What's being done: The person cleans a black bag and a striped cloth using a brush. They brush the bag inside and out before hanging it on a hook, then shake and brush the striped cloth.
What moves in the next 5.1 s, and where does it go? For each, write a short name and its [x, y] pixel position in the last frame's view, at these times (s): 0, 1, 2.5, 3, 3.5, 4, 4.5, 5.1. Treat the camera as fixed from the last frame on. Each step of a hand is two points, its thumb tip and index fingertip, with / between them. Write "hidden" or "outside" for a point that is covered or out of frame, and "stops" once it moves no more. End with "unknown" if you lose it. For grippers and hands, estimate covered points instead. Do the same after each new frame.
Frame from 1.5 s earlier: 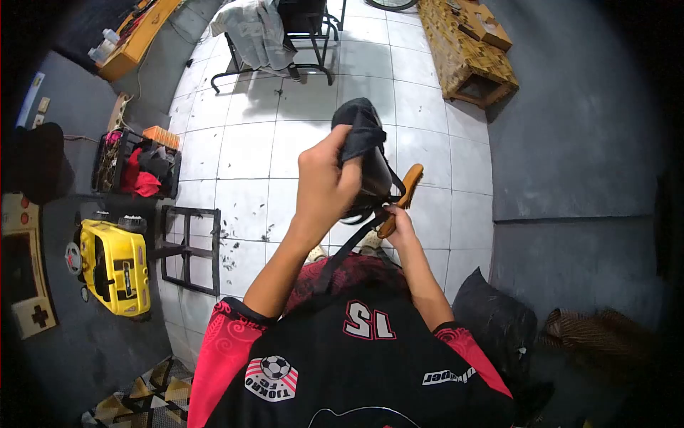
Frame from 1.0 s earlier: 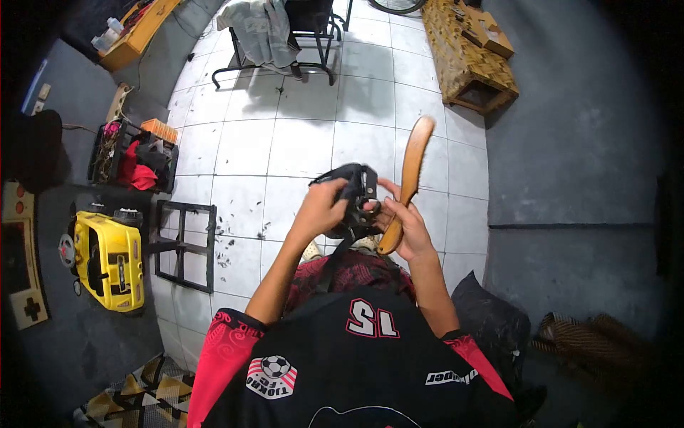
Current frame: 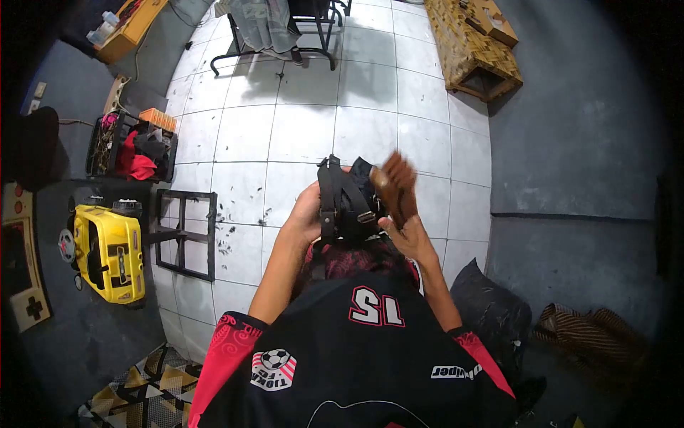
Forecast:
black leather bag with straps: [348, 201] [345, 212] [366, 177] [370, 188] [362, 197] [368, 189] [372, 213] [365, 164]
wooden hand brush: [393, 187] [382, 159] [388, 229] [370, 158] [379, 163] [392, 224] [374, 179] [397, 158]
left hand: [334, 175]/[351, 171] [322, 190]/[341, 186] [343, 163]/[331, 157] [359, 177]/[340, 181] [348, 179]/[330, 191] [342, 175]/[336, 178] [363, 182]/[358, 184] [357, 158]/[362, 142]
right hand: [378, 215]/[382, 195] [372, 206]/[377, 218] [394, 231]/[402, 239] [396, 204]/[386, 212] [403, 206]/[399, 218] [401, 227]/[409, 234] [411, 225]/[397, 229] [403, 211]/[389, 220]

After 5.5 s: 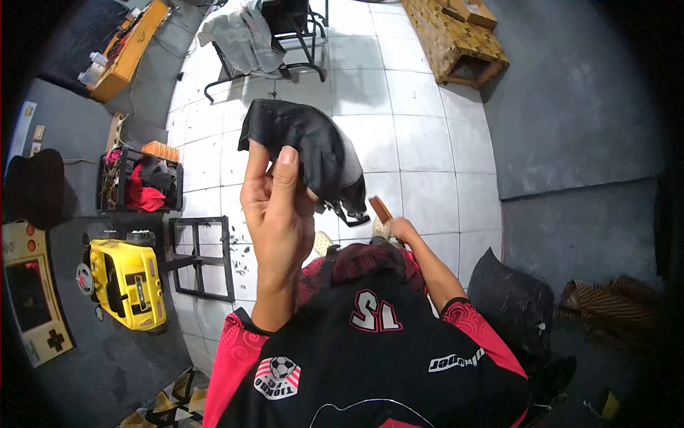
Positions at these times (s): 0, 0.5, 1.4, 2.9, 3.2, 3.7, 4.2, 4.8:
black leather bag with straps: [315, 155] [335, 197] [338, 229] [327, 177] [341, 229] [320, 181] [318, 208] [321, 225]
wooden hand brush: [382, 212] [385, 165] [349, 171] [339, 207] [333, 188] [326, 199] [330, 129] [323, 223]
left hand: [290, 154]/[285, 117] [340, 205]/[337, 200] [316, 205]/[320, 197] [318, 245]/[329, 234] [308, 233]/[321, 216] [314, 237]/[330, 224] [277, 220]/[282, 193] [300, 260]/[301, 239]
right hand: [385, 212]/[389, 223] [344, 217]/[358, 212] [362, 228]/[373, 220] [378, 228]/[367, 214] [372, 217]/[365, 205] [369, 217]/[361, 208] [374, 193]/[367, 176] [363, 245]/[356, 236]

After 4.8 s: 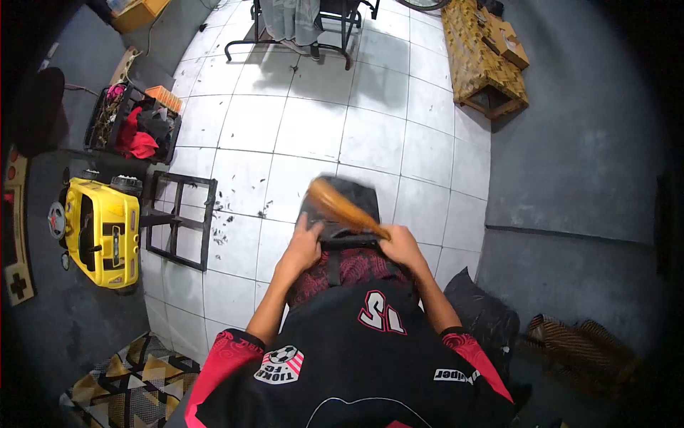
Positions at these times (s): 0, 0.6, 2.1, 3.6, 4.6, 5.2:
black leather bag with straps: [344, 212] [354, 199] [464, 250] [525, 240] [528, 316] [543, 345]
wooden hand brush: [346, 210] [433, 185] [528, 264] [575, 252] [567, 333] [576, 362]
left hand: [314, 242]/[319, 221] [365, 232]/[342, 181] [497, 269]/[493, 267] [565, 236]/[569, 245] [562, 329]/[562, 331] [576, 359]/[576, 359]
right hand: [383, 240]/[377, 230] [395, 207]/[395, 195] [505, 275]/[500, 273] [563, 250]/[564, 250] [560, 336]/[556, 334] [568, 363]/[567, 363]

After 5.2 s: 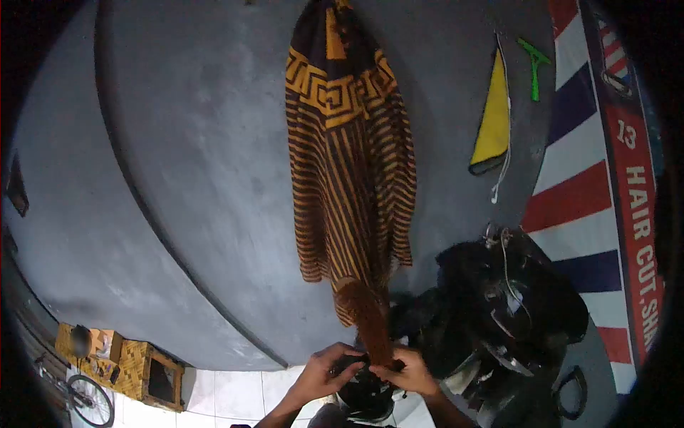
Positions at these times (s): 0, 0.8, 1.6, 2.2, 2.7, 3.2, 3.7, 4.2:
black leather bag with straps: [366, 394] [253, 166] [241, 116] [251, 135] stops
wooden hand brush: [369, 321] [236, 17] outside outside [254, 13] [265, 206] [296, 285] [278, 337]
left hand: [357, 365]/[359, 354] [234, 69]/[234, 56] outside [233, 14]/[229, 16] [212, 51]/[206, 45] [232, 208]/[215, 191] [263, 282]/[231, 265] [250, 346]/[231, 332]
right hand: [374, 370]/[375, 358] [247, 52]/[254, 50] outside [256, 14]/[268, 11] [277, 39]/[283, 22] [308, 186]/[306, 181] [332, 276]/[329, 268] [304, 346]/[307, 341]

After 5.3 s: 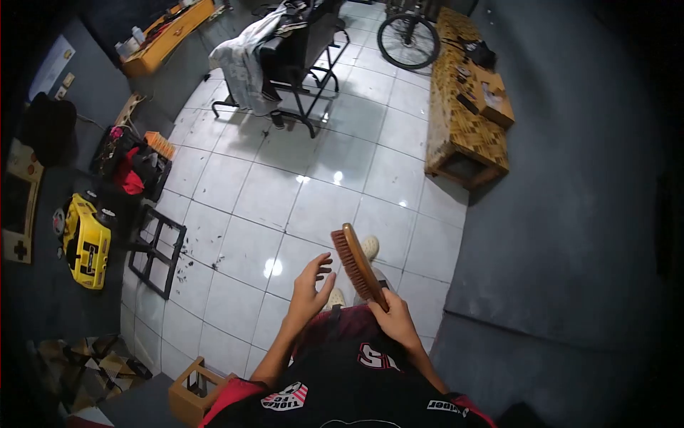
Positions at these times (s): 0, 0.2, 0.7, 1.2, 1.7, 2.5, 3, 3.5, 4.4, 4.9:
wooden hand brush: [359, 267] [330, 217] [306, 88] [255, 55] [247, 24] [292, 1] [243, 0] [285, 14] outside outside
white cloth with dark stripes: hidden hidden hidden hidden hidden outside outside [284, 14] [255, 7] [238, 10]
pale pastel patterned cloth: [246, 64] [246, 64] [246, 64] [246, 64] [246, 64] [269, 42] [267, 30] [237, 38] [229, 42] [229, 42]
black cloth with red print: [291, 24] [291, 24] [291, 24] [291, 24] [291, 24] [302, 17] [260, 23] [258, 33] [257, 46] [257, 42]
left hand: [333, 275]/[328, 254] [319, 228]/[314, 210] [286, 92]/[277, 83] [235, 63]/[233, 60] [232, 23]/[233, 20] [266, 17]/[267, 13] [243, 15]/[244, 16] [246, 24]/[252, 17] [240, 43]/[250, 31] [241, 37]/[249, 23]
right hand: [371, 301]/[374, 295] [349, 244]/[353, 242] [323, 100]/[332, 105] [263, 58]/[270, 63] [244, 28]/[250, 31] [287, 9]/[294, 5] [239, 4]/[247, 5] [268, 25]/[282, 20] [255, 3]/[265, 5] [230, 15]/[244, 18]

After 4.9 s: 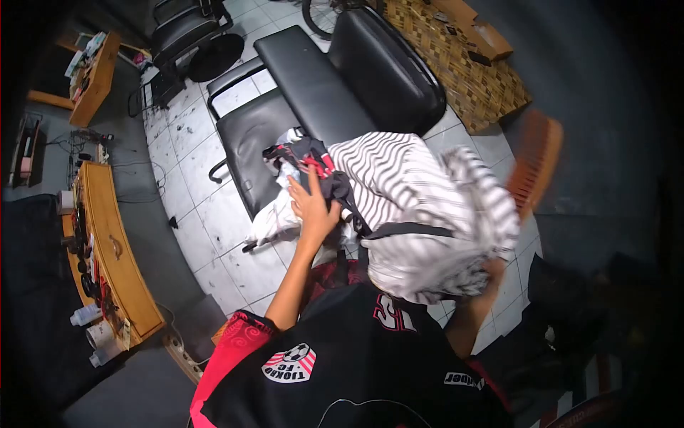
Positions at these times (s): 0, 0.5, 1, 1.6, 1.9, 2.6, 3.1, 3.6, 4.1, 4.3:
wooden hand brush: [531, 171] [437, 217] [342, 153] [398, 162] [484, 170] [574, 236] [580, 321] [550, 359] [559, 328] [568, 329]
white cloth with dark stripes: [427, 214] [406, 237] [372, 185] [375, 220] [418, 229] [485, 255] [526, 296] [542, 347] [560, 324] [577, 315]
black cloth with red print: [315, 171] [318, 177] [305, 168] [313, 185] [318, 190] [318, 186] [329, 202] [329, 202] hidden hidden
left hand: [335, 202]/[317, 167] [374, 210]/[368, 188] [327, 199]/[323, 169] [310, 204]/[315, 180] [313, 203]/[317, 184] [383, 210]/[374, 185] [479, 251]/[487, 239] [531, 348]/[539, 331] [568, 311]/[568, 310] [583, 306]/[582, 305]
right hand: [476, 257]/[473, 229] [424, 267]/[421, 258] [359, 199]/[365, 167] [400, 222]/[402, 215] [455, 246]/[453, 225] [521, 297]/[530, 278] [523, 331]/[534, 320] [528, 359]/[530, 354] [547, 333]/[546, 329] [561, 331]/[557, 327]

